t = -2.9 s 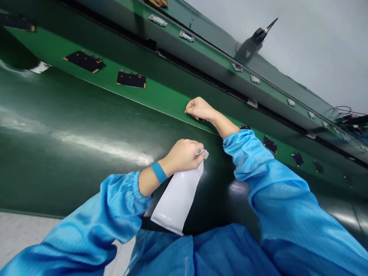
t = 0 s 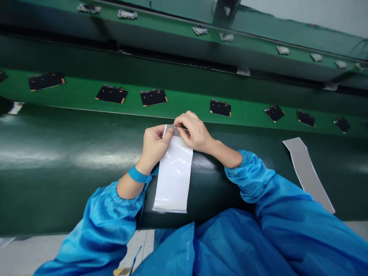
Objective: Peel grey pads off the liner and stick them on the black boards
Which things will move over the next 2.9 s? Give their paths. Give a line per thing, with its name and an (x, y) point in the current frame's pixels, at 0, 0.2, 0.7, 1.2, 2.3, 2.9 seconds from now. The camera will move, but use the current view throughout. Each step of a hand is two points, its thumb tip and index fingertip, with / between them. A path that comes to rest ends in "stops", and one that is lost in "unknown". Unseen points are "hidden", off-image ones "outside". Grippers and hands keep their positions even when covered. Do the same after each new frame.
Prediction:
white liner sheet with grey pads: (174, 172) (173, 173) (169, 183) (169, 184) (181, 184) (170, 188)
small grey pad: (175, 126) (179, 106) hidden hidden hidden hidden
left hand: (174, 130)/(169, 140) (174, 131)/(169, 141) (180, 138)/(170, 147) (180, 139)/(172, 147) (188, 142)/(183, 149) (183, 140)/(179, 149)
right hand: (180, 126)/(177, 127) (178, 112)/(177, 107) (160, 106)/(154, 96) (170, 107)/(162, 98) (186, 112)/(191, 95) (189, 93)/(195, 88)

